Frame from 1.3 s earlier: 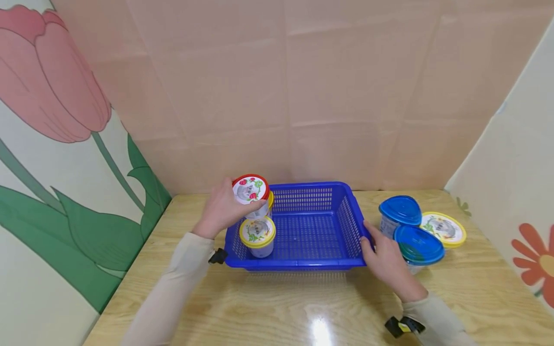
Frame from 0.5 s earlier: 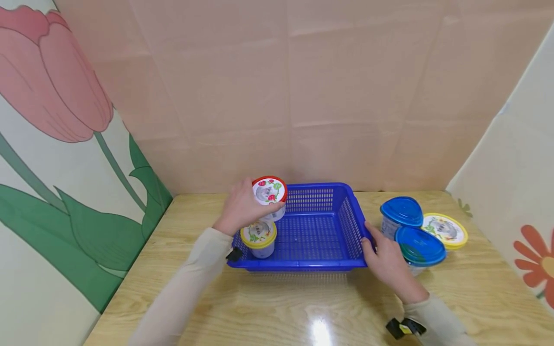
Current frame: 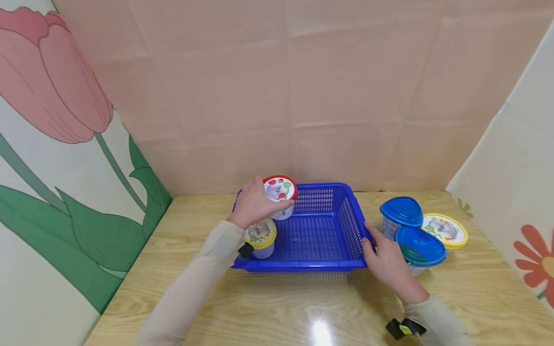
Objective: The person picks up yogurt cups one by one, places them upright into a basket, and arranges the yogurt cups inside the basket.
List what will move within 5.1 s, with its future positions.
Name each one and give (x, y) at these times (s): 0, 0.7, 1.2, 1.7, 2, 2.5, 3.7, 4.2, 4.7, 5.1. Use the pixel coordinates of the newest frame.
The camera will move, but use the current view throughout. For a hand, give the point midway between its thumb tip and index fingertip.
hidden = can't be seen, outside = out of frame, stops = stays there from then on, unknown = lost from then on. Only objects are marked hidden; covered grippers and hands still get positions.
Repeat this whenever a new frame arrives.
yogurt cup with red-rimmed round lid: (280, 194) (290, 193) (292, 197) (292, 201) (292, 203) (293, 205) (292, 210) stops
left hand: (289, 194) (298, 189) (301, 193) (301, 197) (301, 200) (303, 200) (302, 208) (301, 207) (300, 205) (296, 197)

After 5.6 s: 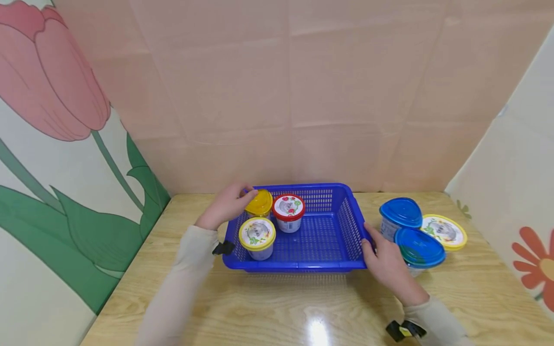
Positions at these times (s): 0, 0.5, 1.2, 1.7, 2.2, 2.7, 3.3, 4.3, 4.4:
left hand: (266, 194) (237, 212) (238, 218) (241, 222) stops
right hand: (374, 231) (374, 231) (374, 231) (375, 231) (374, 231) (372, 232) (407, 227) (433, 248) (433, 248)

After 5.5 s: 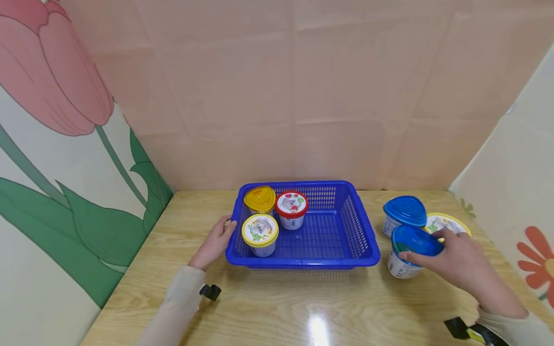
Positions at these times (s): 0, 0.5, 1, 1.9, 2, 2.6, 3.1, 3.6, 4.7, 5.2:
yogurt cup with blue-green triangular lid: (412, 248) (413, 241) (408, 227) (377, 209) (373, 209) (350, 210) (334, 213) (319, 221) (297, 227) (293, 230)
right hand: (433, 246) (434, 239) (427, 224) (395, 210) (390, 208) (365, 207) (348, 208) (332, 215) (309, 221) (305, 225)

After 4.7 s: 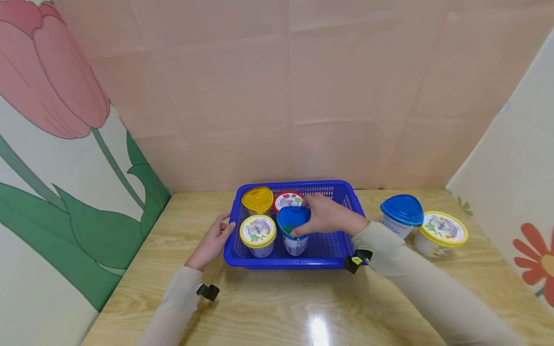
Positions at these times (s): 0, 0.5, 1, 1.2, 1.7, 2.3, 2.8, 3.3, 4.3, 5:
right hand: (307, 221) (303, 225) (303, 226) (303, 225) (303, 226) (309, 222) (337, 208) (365, 206) (416, 205) (418, 212)

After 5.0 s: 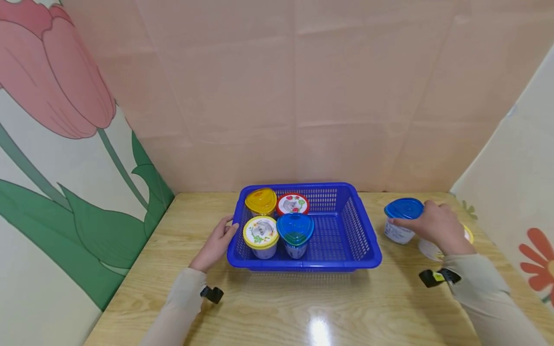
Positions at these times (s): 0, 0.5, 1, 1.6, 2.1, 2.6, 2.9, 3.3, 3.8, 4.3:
yogurt cup with blue triangular lid: (403, 217) (402, 217) (402, 218) (399, 213) (396, 208) (394, 206) (392, 205) (391, 201) (391, 196) (385, 186)
right hand: (423, 215) (422, 216) (420, 217) (418, 211) (415, 205) (411, 203) (411, 202) (409, 197) (411, 191) (403, 182)

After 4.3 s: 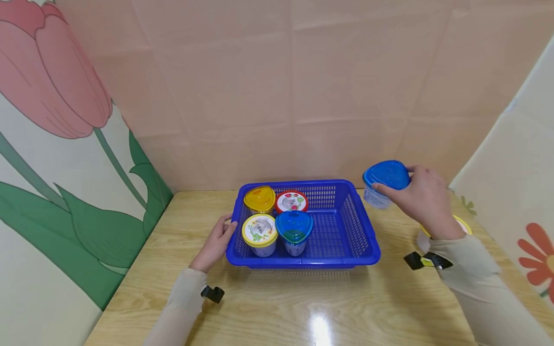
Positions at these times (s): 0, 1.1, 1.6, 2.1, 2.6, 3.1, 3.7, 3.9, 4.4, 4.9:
yogurt cup with blue triangular lid: (383, 182) (347, 181) (335, 188) (329, 195) (325, 207) stops
right hand: (401, 177) (364, 176) (351, 181) (342, 190) (338, 194) stops

